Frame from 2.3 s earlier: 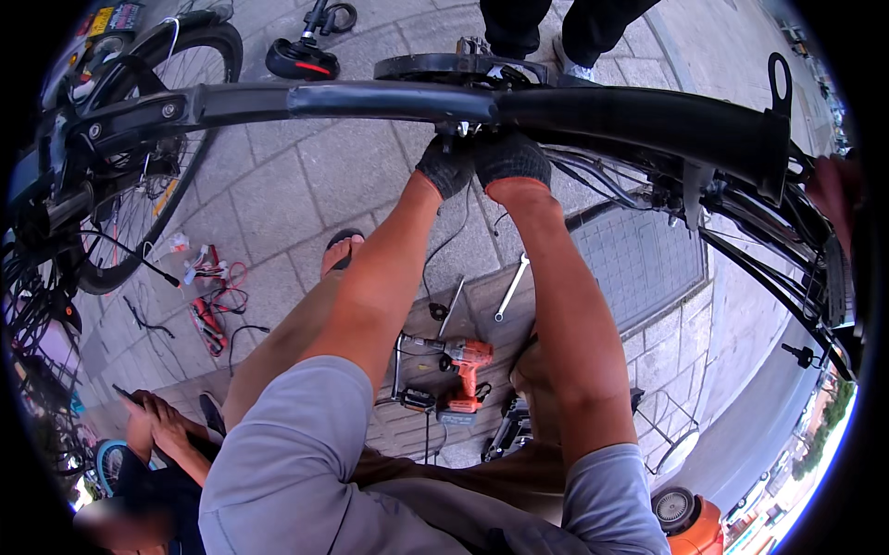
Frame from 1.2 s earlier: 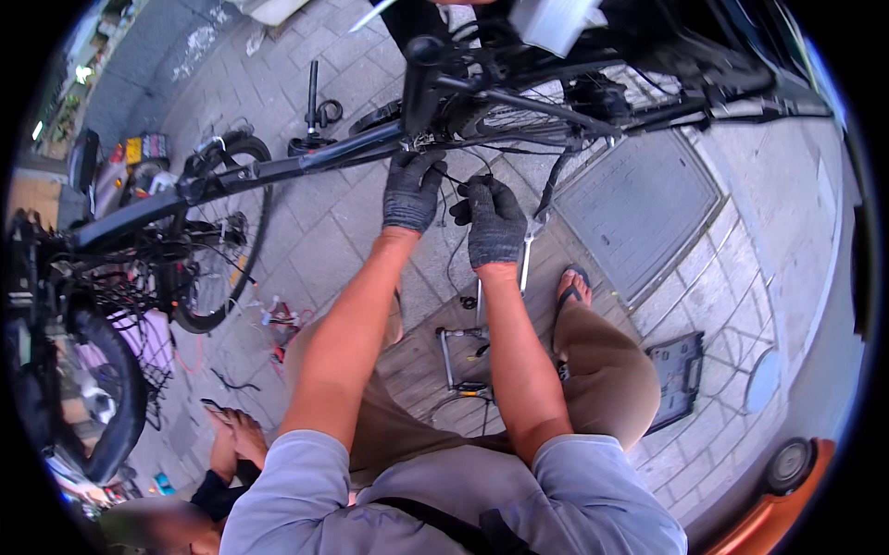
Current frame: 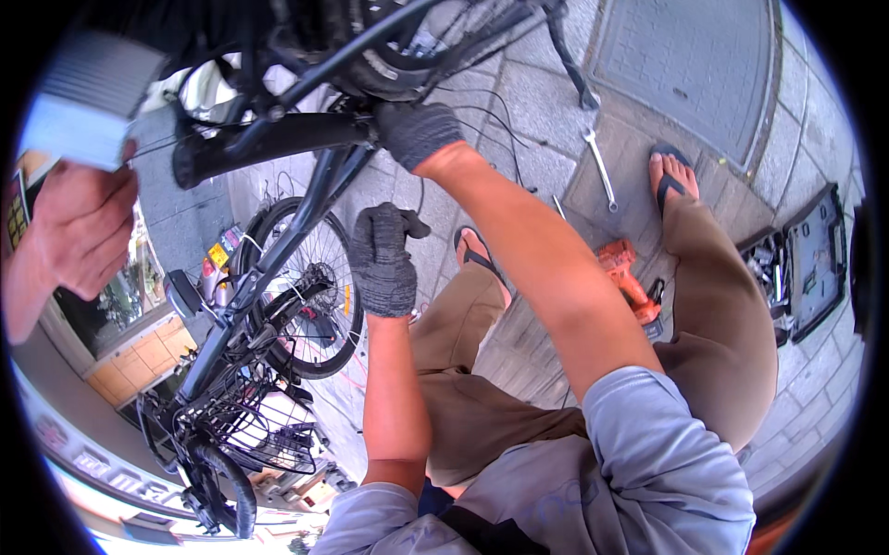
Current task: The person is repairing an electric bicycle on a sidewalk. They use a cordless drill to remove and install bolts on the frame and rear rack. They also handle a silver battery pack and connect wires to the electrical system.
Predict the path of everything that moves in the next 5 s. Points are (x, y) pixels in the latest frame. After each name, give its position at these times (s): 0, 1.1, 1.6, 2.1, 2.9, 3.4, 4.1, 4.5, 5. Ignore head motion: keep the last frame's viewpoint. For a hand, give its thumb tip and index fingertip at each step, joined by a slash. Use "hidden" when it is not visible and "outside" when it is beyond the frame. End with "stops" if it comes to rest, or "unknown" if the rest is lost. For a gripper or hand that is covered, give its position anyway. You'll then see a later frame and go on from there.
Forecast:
thin black cable with ring sensor: (421, 194) (418, 190) (413, 201) (401, 190) (430, 147) (436, 152) (429, 155) (460, 144) (497, 131)
left hand: (386, 211)/(405, 223) (403, 203)/(408, 215) (367, 176)/(391, 182) (375, 158)/(380, 145) (398, 136)/(382, 126) (403, 139)/(368, 127) (374, 152)/(365, 145) (379, 144)/(371, 128) (388, 144)/(376, 127)
right hand: (390, 127)/(388, 116) (363, 139)/(370, 134) (368, 135)/(372, 136) (400, 142)/(404, 137) (415, 114)/(406, 102) (411, 126)/(402, 117) (420, 127)/(403, 123) (369, 152)/(364, 140) (380, 131)/(380, 116)

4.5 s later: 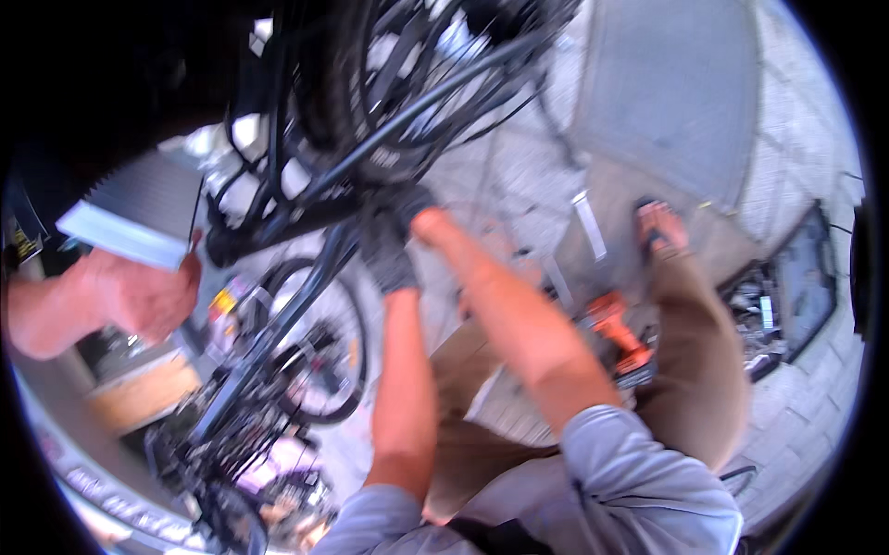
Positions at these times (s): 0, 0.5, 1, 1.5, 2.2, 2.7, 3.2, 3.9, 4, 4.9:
thin black cable with ring sensor: (458, 215) (492, 201) (493, 200) (489, 184) hidden hidden (449, 225) (442, 238) (443, 233) (413, 214)
left hand: (384, 216)/(376, 199) (392, 215)/(381, 197) (383, 194)/(381, 191) (387, 183)/(386, 186) (390, 185)/(384, 188) (399, 197)/(387, 196) (400, 194)/(388, 186) (398, 204)/(386, 191) (397, 201)/(384, 184) (403, 209)/(387, 187)
right hand: (375, 220)/(370, 208) (385, 202)/(385, 186) (390, 212)/(386, 193) (397, 202)/(393, 188) (422, 186)/(418, 183) (429, 195)/(426, 192) (416, 181)/(414, 183) (410, 191)/(407, 197) (405, 192)/(401, 190) (409, 182)/(412, 168)

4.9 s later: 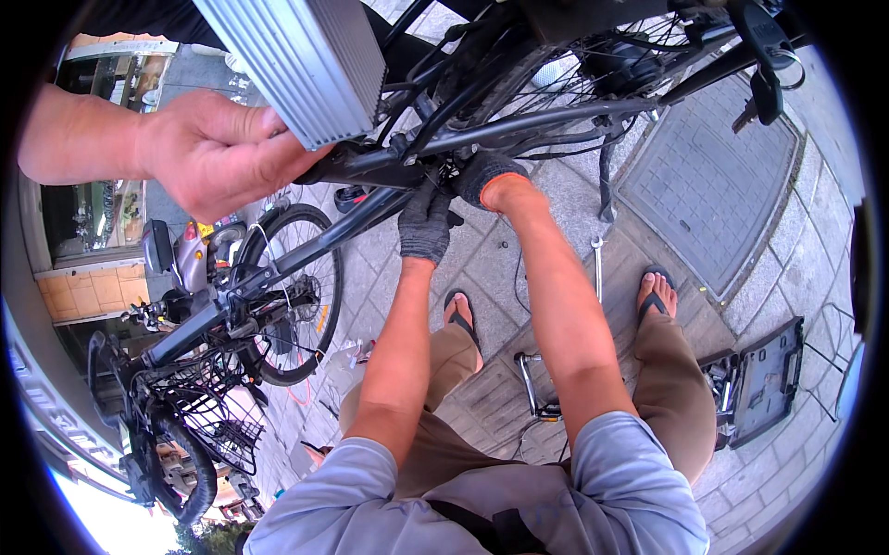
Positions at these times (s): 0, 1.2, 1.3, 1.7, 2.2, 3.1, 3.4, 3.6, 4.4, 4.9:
thin black cable with ring sensor: (453, 205) (450, 201) (450, 202) (456, 196) (449, 196) (467, 239) (464, 236) (462, 235) (452, 204) (468, 190)
left hand: (448, 197)/(438, 170) (441, 196)/(447, 173) (442, 194)/(445, 173) (449, 193)/(445, 180) (440, 198)/(444, 176) (445, 192)/(438, 181) (439, 196)/(434, 185) (437, 197)/(431, 184) (443, 197)/(433, 182) (447, 191)/(443, 195)
right hand: (462, 174)/(465, 162) (462, 194)/(463, 193) (463, 195)/(466, 193) (458, 197)/(457, 193) (460, 189)/(452, 182) (452, 187)/(454, 174) (436, 188)/(434, 185) (431, 188)/(430, 187) (460, 198)/(454, 185) (471, 224)/(463, 201)

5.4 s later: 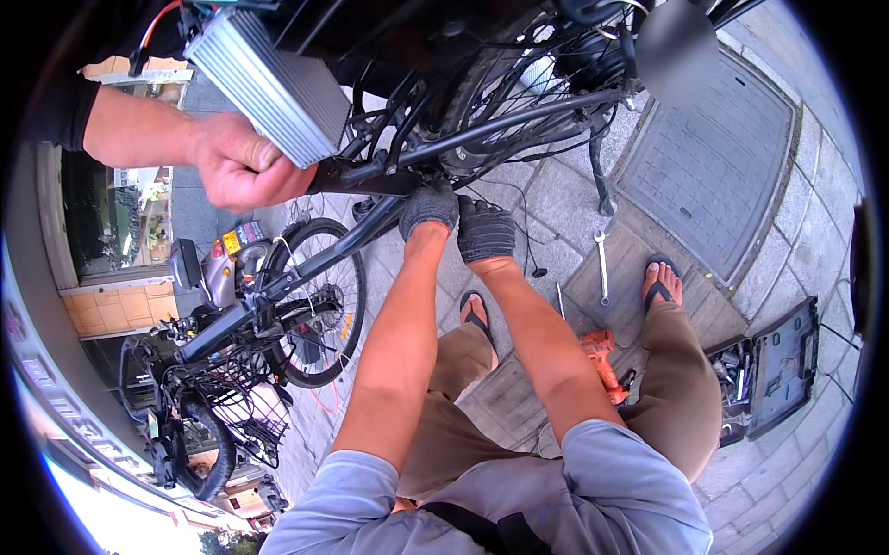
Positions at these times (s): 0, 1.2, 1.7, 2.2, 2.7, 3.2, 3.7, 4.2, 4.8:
thin black cable with ring sensor: (479, 187) (462, 214) (461, 225) (511, 186) (516, 186) (505, 192) (510, 201) (516, 214) (517, 210)
left hand: (443, 174)/(432, 195) (431, 180)/(440, 203) (433, 190)/(439, 194) (437, 162)/(433, 187) (442, 176)/(441, 186) (434, 240)/(430, 233) (426, 240)/(426, 229) (285, 153)/(280, 129) (298, 152)/(299, 136)
right hand: (470, 224)/(466, 200) (457, 202)/(456, 191) (453, 201)/(445, 198) (455, 202)/(452, 192) (452, 189)/(450, 185) (441, 195)/(442, 187) (426, 185)/(424, 173) (424, 186)/(419, 175) (425, 177)/(420, 180)

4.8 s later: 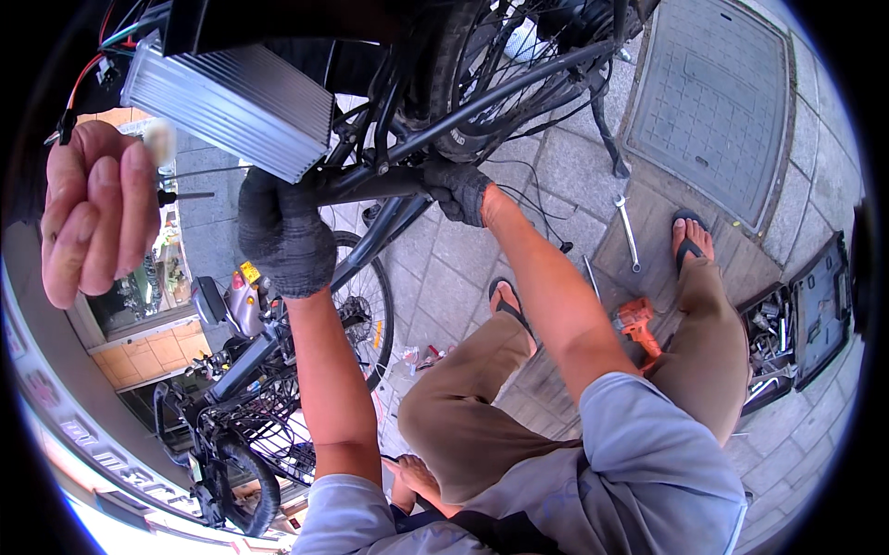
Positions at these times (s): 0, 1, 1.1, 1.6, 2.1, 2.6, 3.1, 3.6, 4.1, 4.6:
thin black cable with ring sensor: (528, 187) (530, 191) (529, 190) (525, 186) (527, 185) (519, 192) (514, 202) (477, 185) (481, 243) (504, 211)
thin steel guide wire: (215, 171) (210, 154) (200, 164) (139, 157) (74, 160) (72, 158) (71, 156) hidden hidden hidden
left hand: (280, 171)/(280, 154) (285, 165)/(275, 148) (279, 167)/(272, 149) (217, 154)/(212, 136) (114, 153)/(110, 116) (246, 131)/(241, 111) (172, 141)/(176, 115) unknown
right hand: (426, 170)/(421, 175) (426, 172)/(417, 165) (427, 180)/(418, 172) (443, 182)/(438, 167) (434, 178)/(433, 163) (436, 178)/(439, 168) (431, 181)/(432, 169) (497, 217)/(497, 209) (483, 171)/(499, 155) (471, 196)/(483, 173)

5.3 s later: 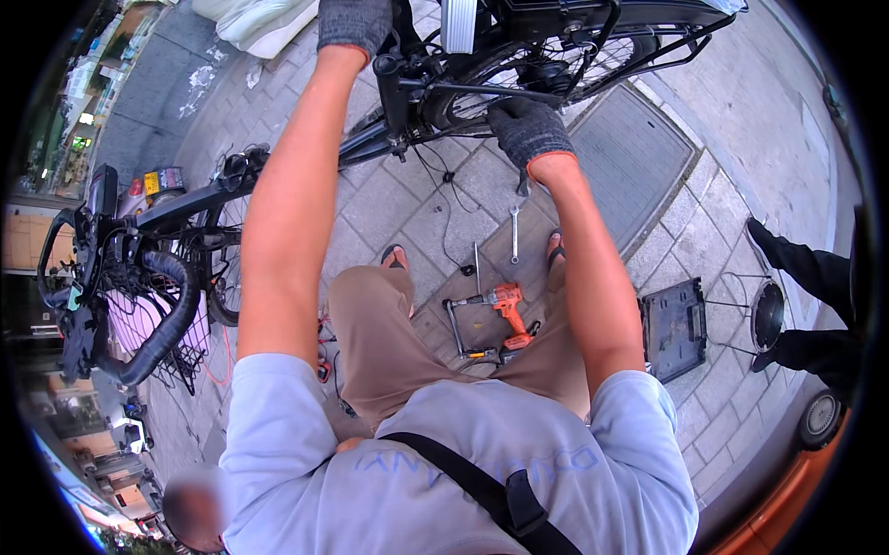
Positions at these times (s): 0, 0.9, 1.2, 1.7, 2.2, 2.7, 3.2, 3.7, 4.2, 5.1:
thin black cable with ring sensor: (438, 166) (411, 162) (411, 162) (411, 162) (411, 162) (411, 162) (426, 152) (423, 135) (419, 139) (416, 160)
thin black cable with connector: (446, 229) (446, 229) (446, 229) (439, 164) (454, 160) (442, 206) (424, 154) hidden hidden hidden
left hand: outside (356, 91)/(352, 85) (430, 252)/(430, 237) (431, 266)/(433, 249) (429, 279)/(432, 263) (441, 288)/(442, 273) (440, 289)/(439, 277) (448, 286)/(447, 274) (448, 286)/(449, 274) (435, 293)/(437, 280)
right hand: (494, 112)/(497, 109) (470, 176)/(481, 172) (448, 189)/(451, 191) (416, 171)/(422, 170) (425, 187)/(433, 189) (458, 261)/(459, 262) (422, 167)/(435, 164) (418, 146)/(425, 145) (423, 148)/(427, 143) (420, 162)/(422, 163)

